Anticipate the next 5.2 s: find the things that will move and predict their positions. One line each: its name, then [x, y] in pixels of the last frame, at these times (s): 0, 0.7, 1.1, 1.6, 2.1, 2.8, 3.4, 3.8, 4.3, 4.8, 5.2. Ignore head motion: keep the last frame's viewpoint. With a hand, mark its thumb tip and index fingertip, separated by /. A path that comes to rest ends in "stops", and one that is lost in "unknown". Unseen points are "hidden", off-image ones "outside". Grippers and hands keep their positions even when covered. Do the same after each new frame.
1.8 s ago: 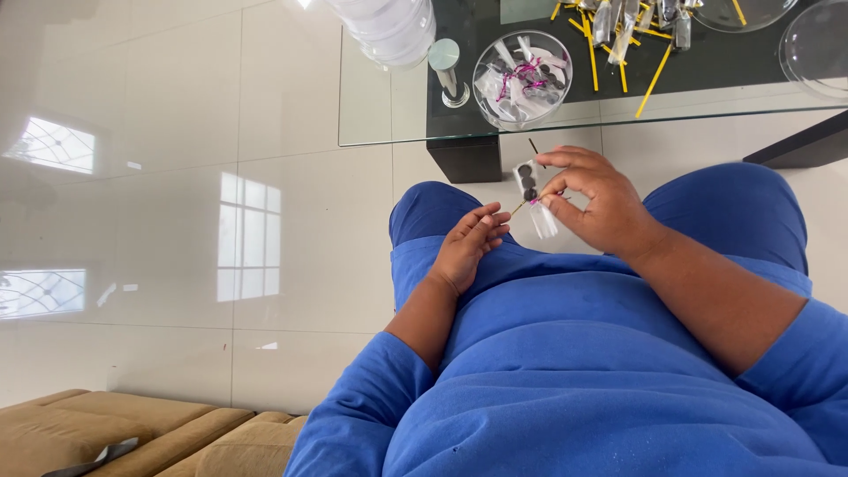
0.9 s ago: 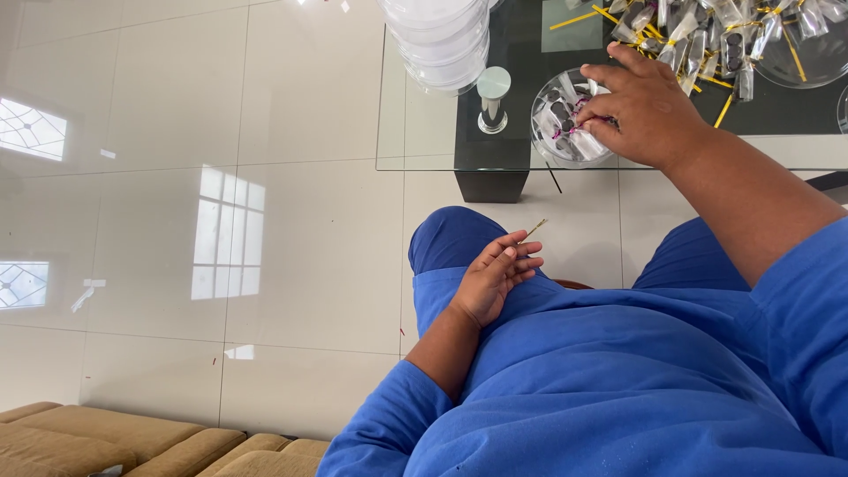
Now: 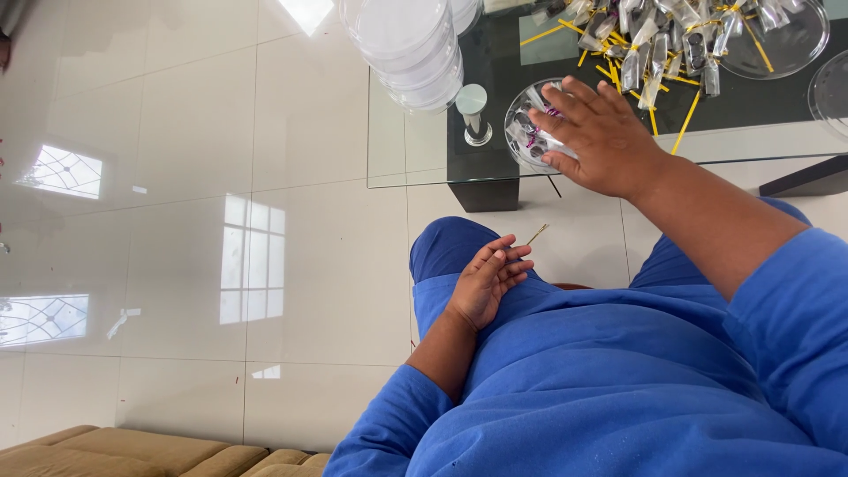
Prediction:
clear packet of dark discs with magenta twist tie: hidden hidden hidden hidden hidden [672, 19] [618, 189] [634, 283] [602, 247] [615, 264] [604, 263]
left hand: [502, 252]/[513, 240] [498, 253]/[511, 238] [495, 247]/[510, 237] [489, 232]/[512, 225] [490, 228]/[514, 222] [489, 229]/[511, 224] [508, 234]/[533, 237] [629, 289]/[659, 286] [610, 266]/[602, 250] [609, 269]/[617, 266] [594, 267]/[602, 263]
right hand: [547, 157]/[534, 112] [541, 154]/[535, 117] [588, 104]/[588, 62] [642, 49]/[639, 35] [613, 56]/[612, 35] [712, 9]/[683, 7] [701, 171]/[664, 188] [707, 245]/[666, 262] [630, 260]/[617, 243] [638, 257]/[632, 259] [627, 271]/[619, 257]

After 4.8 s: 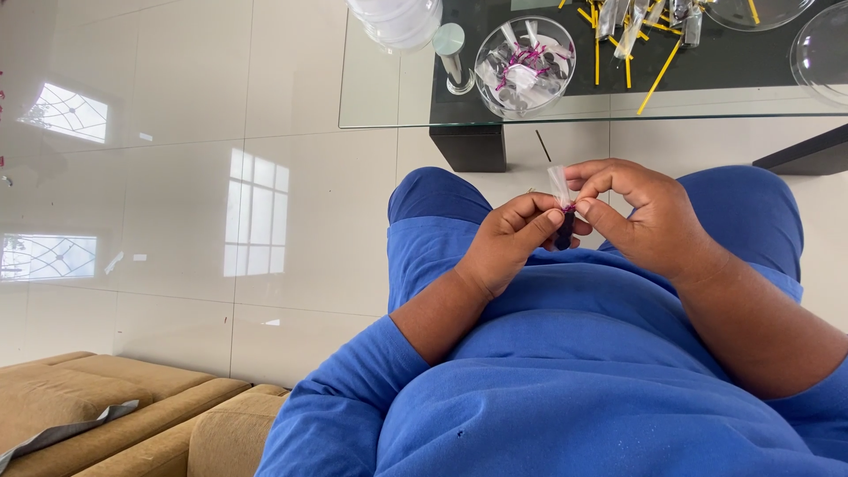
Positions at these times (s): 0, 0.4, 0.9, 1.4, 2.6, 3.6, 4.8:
left hand: [559, 214]/[569, 212] [546, 211]/[554, 208] [552, 221]/[558, 208] [558, 228]/[566, 199] [554, 224]/[557, 205] [541, 209]/[551, 211] [542, 219]/[551, 207]
right hand: [588, 203]/[582, 205] [575, 215]/[569, 201] [574, 212]/[571, 213] [580, 206]/[576, 219] [570, 207]/[568, 213] [575, 206]/[572, 214] [561, 214]/[566, 221]

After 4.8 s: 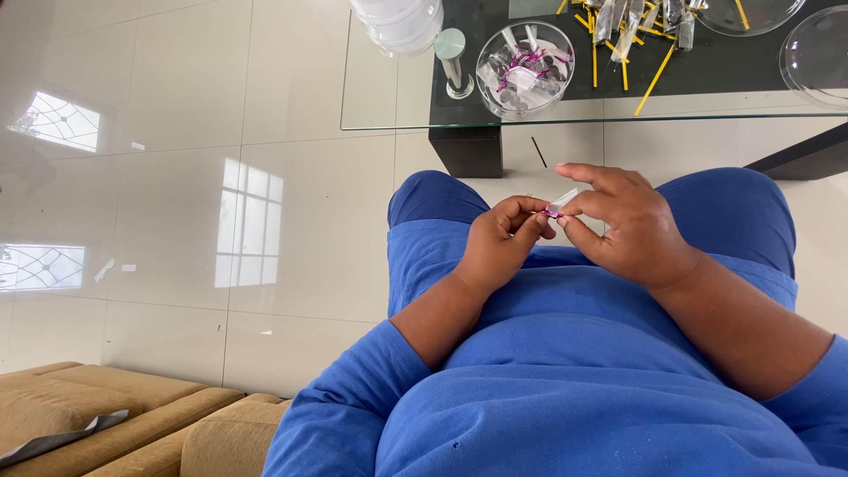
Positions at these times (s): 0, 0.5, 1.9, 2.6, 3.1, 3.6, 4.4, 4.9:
clear packet of dark discs with magenta twist tie: [551, 211] [564, 241] [541, 219] [544, 209] [539, 221] stops
left hand: [543, 217]/[552, 206] [559, 245]/[557, 238] [536, 219]/[543, 205] [536, 212]/[544, 202] [543, 214]/[542, 213] [541, 214]/[542, 212] [539, 208]/[548, 212] [542, 214]/[547, 220]
right hand: [562, 211]/[567, 218] [577, 221]/[580, 228] [562, 206]/[563, 214] [557, 208]/[560, 217] [558, 212]/[562, 220] [555, 210]/[554, 214] [556, 208]/[555, 213] [545, 219]/[546, 210]

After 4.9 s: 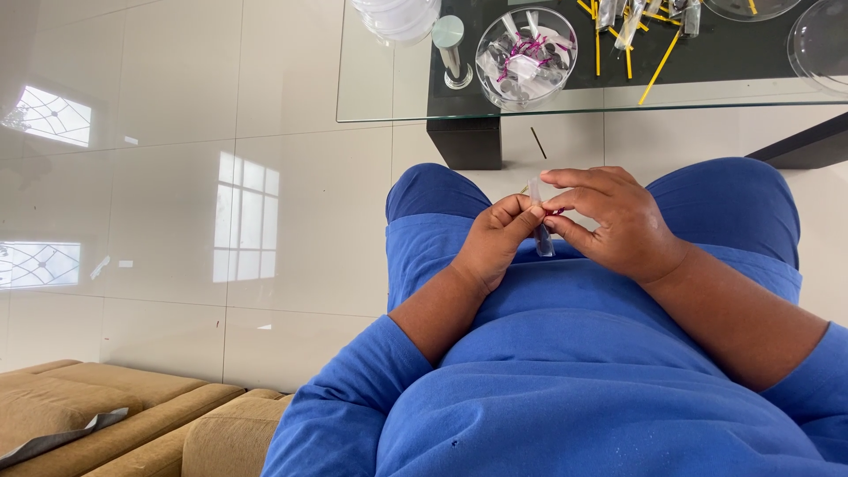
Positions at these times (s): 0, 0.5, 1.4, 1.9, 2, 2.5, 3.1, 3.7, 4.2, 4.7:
clear packet of dark discs with magenta twist tie: [541, 219] [550, 222] [555, 208] [547, 202] [547, 201] [552, 211] [555, 211] [547, 217] stops
left hand: [544, 208]/[549, 214] [551, 208]/[551, 204] [543, 219]/[538, 178] [535, 210]/[523, 162] [524, 201]/[526, 163] [512, 195]/[534, 202] [542, 201]/[574, 238] [535, 195]/[562, 211] [522, 194]/[541, 174] [505, 190]/[522, 164]
right hand: [547, 214]/[548, 204] [553, 208]/[558, 210] [561, 201]/[565, 205] [554, 205]/[558, 206] [554, 204]/[557, 205] [559, 198]/[565, 202] [563, 200]/[566, 203] [554, 209]/[558, 210] [550, 214]/[554, 216] [550, 215]/[553, 217]

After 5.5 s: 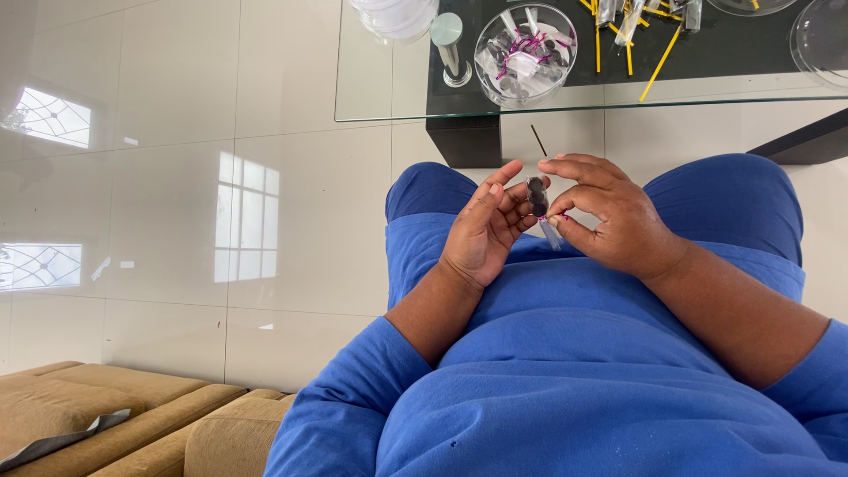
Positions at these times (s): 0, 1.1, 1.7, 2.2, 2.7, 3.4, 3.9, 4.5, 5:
clear packet of dark discs with magenta twist tie: [542, 213] [540, 213] [537, 201] [567, 142] [598, 24] [548, 50] [542, 47] hidden hidden
left hand: [497, 187]/[518, 163] [534, 205]/[527, 183] [519, 193]/[505, 188] [476, 188]/[489, 185] [460, 178]/[479, 173] stops
right hand: [550, 213]/[552, 213] [549, 216]/[553, 218] [552, 208]/[559, 199] [576, 155]/[584, 152] [610, 42]/[610, 38] [565, 51]/[559, 45] [566, 63]/[552, 50] [523, 64]/[507, 28] [522, 79]/[529, 32]

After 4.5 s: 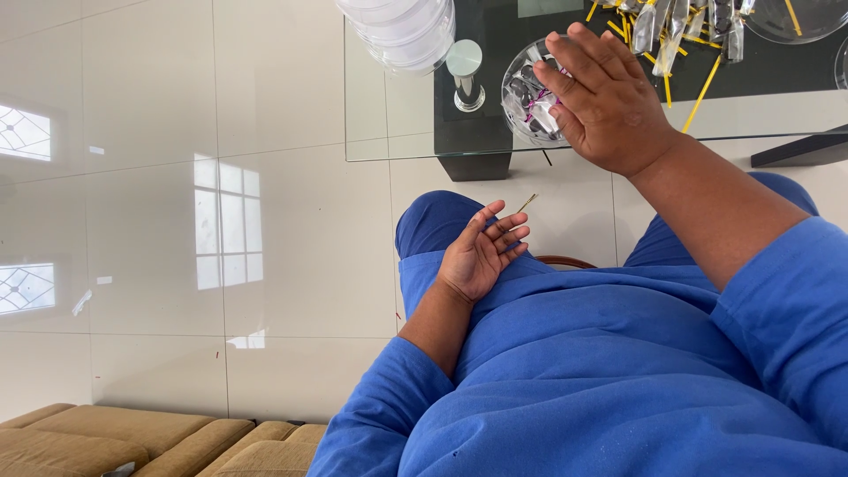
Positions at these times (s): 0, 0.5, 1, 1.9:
right hand: [553, 103]/[537, 66] [548, 114]/[552, 61] [554, 117]/[554, 63] outside

